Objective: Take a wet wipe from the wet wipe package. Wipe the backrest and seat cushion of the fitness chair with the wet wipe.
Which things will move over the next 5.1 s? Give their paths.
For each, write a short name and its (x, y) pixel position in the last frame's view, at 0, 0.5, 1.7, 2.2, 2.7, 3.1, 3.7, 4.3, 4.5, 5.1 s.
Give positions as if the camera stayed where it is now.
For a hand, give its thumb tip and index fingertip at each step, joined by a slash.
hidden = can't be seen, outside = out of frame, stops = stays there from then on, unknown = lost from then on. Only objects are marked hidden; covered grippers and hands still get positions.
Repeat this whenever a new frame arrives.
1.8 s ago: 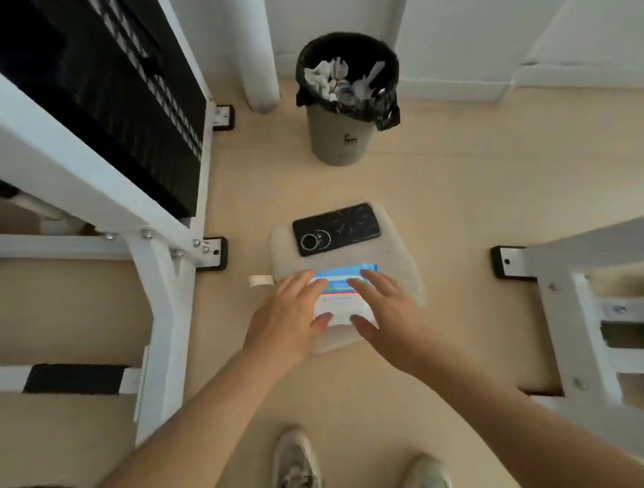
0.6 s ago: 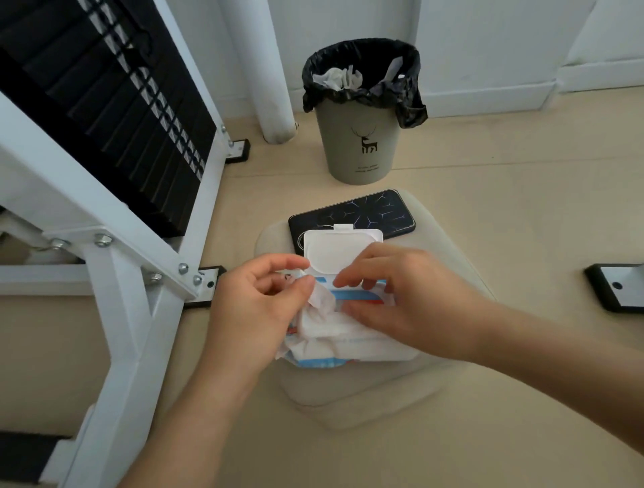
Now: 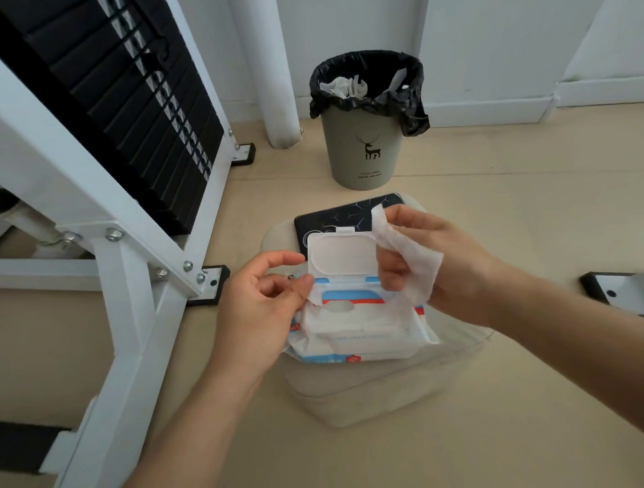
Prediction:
blue and white wet wipe package: (356, 320) (363, 320) (374, 305) stops
white wet wipe: (411, 258) hidden (401, 250) (388, 182) hidden hidden hidden hidden hidden hidden
left hand: (310, 276)/(305, 260) (359, 318)/(356, 309) (380, 266)/(345, 220) (412, 100)/(397, 120) unknown
right hand: (372, 225)/(376, 236) (407, 279)/(368, 296) (407, 232)/(393, 224) (528, 7)/(466, 82) unknown

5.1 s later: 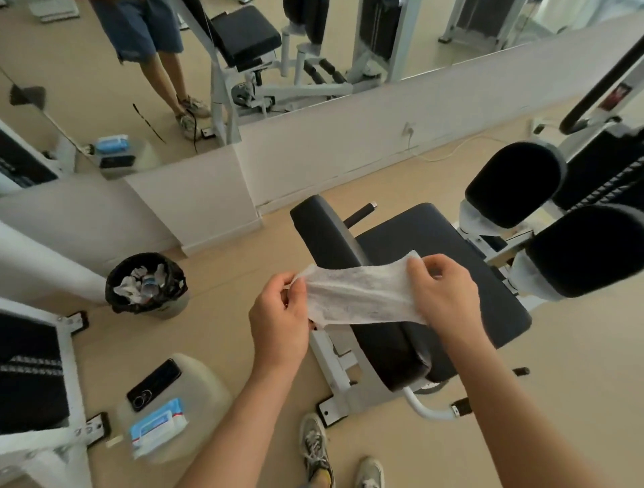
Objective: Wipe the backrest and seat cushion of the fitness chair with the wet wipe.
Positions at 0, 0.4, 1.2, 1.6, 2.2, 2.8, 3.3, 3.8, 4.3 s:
white wet wipe: (359, 294) (321, 276) (308, 255) (349, 280) (336, 263) (294, 202) (379, 269) (395, 306) (411, 316)
left hand: (298, 275)/(307, 283) (306, 293)/(292, 276) (280, 301)/(282, 271) (359, 302)/(344, 294) (304, 304)/(307, 276) (312, 243)/(299, 211) (396, 287)/(372, 252) (408, 356)/(378, 317) (404, 361)/(380, 319)
right hand: (411, 253)/(409, 259) (313, 271)/(356, 226) (304, 248)/(336, 202) (338, 283)/(353, 245) (329, 262)/(346, 223) (306, 202)/(303, 202) (379, 308)/(372, 254) (402, 316)/(385, 276) (416, 328)/(404, 290)

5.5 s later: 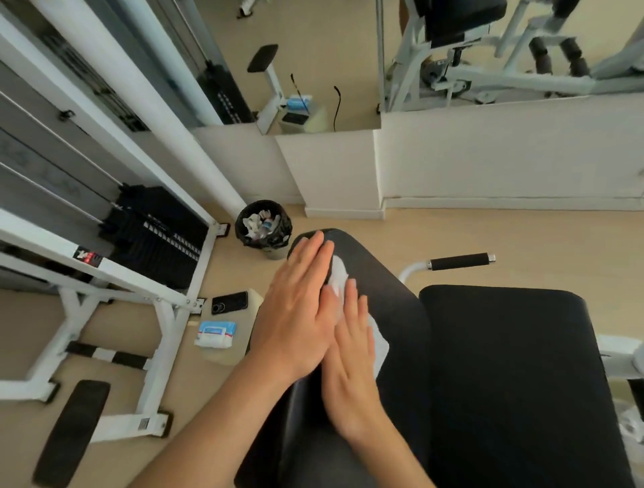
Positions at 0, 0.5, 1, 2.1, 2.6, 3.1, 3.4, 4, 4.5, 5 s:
white wet wipe: (357, 317) (357, 288) (391, 288) (434, 355) (419, 347) (410, 434) (336, 441) outside (251, 435) (303, 284)
left hand: (331, 279)/(332, 235) (346, 287)/(355, 269) (356, 276)/(362, 247) (410, 327)/(418, 290) (387, 381)/(399, 340) (309, 428)/(329, 373) (282, 411)/(314, 373) outside/(239, 443) (197, 425)/(204, 398) (333, 326)/(290, 264)
right hand: (329, 334)/(335, 288) (337, 314)/(355, 274) (365, 275)/(376, 250) (420, 334)/(428, 319) (403, 325)/(403, 304) (390, 430)/(396, 395) (316, 466)/(336, 402) (255, 487)/outside (237, 472)/(241, 396) (335, 397)/(332, 348)

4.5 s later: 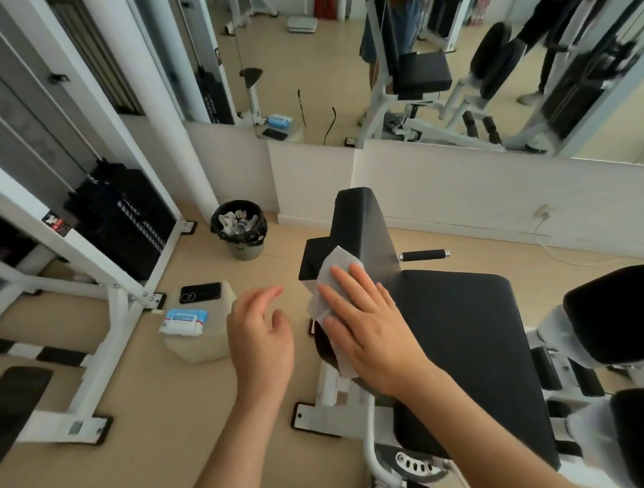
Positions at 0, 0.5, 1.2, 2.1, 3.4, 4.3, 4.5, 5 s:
white wet wipe: (335, 297) (354, 217) (365, 216) (412, 361) (437, 317) (470, 296) (471, 314) (441, 283)
left hand: (274, 308)/(285, 284) (372, 249)/(347, 200) (371, 241)/(362, 188) (414, 395)/(414, 366) (448, 319)/(424, 308) (451, 369)/(434, 348) (446, 354)/(430, 339) (445, 358)/(429, 340)
right hand: (331, 315)/(321, 278) (384, 284)/(381, 253) (399, 331)/(400, 290) (452, 416)/(445, 390) (453, 317)/(451, 309) (454, 320)/(437, 301) (453, 337)/(438, 317) (419, 292)/(411, 275)

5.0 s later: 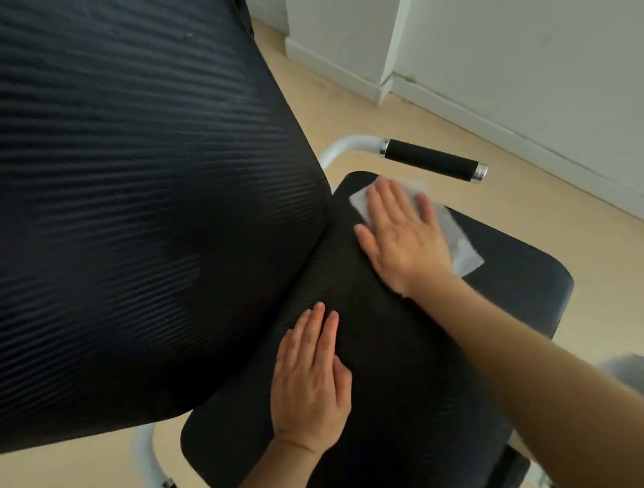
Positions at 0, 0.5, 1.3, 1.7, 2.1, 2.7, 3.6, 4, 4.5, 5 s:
white wet wipe: (419, 226) (386, 263) (475, 329) (458, 372) (344, 422) (323, 353) (238, 432) (399, 487) (463, 457) (507, 320)
left hand: (335, 359)/(332, 315) (332, 360)/(330, 318) (333, 355)/(332, 317) outside/(270, 462) outside outside/(254, 448) outside/(178, 484) outside outside (364, 367)/(374, 336)
right hand: (360, 225)/(372, 187) (333, 296)/(329, 250) (419, 354)/(439, 301) (405, 380)/(436, 327) (296, 433)/(302, 369) (292, 381)/(278, 332) (172, 485)/(162, 423) outside/(387, 452) (423, 472)/(474, 446) (438, 339)/(479, 299)

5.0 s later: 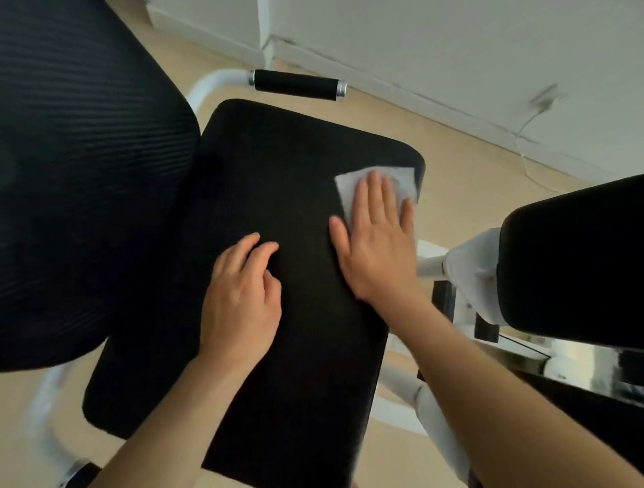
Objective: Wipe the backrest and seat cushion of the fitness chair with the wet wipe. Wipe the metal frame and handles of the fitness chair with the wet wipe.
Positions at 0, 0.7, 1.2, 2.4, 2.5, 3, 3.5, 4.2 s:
white wet wipe: (376, 196) (341, 204) (343, 197) (134, 395) (131, 400) (34, 425) (99, 369) (73, 439)
left hand: (265, 273)/(271, 244) (269, 236)/(267, 206) (267, 236)/(267, 206) (99, 401)/(90, 385) (75, 414)/(79, 401) outside (77, 344)/(62, 338) (60, 433)/(96, 444)
right hand: (326, 229)/(354, 188) (314, 228)/(319, 185) (318, 224)/(319, 187) (145, 426)/(133, 388) (140, 443)/(138, 389) (34, 482)/(34, 428) (62, 465)/(63, 414) (67, 466)/(53, 432)

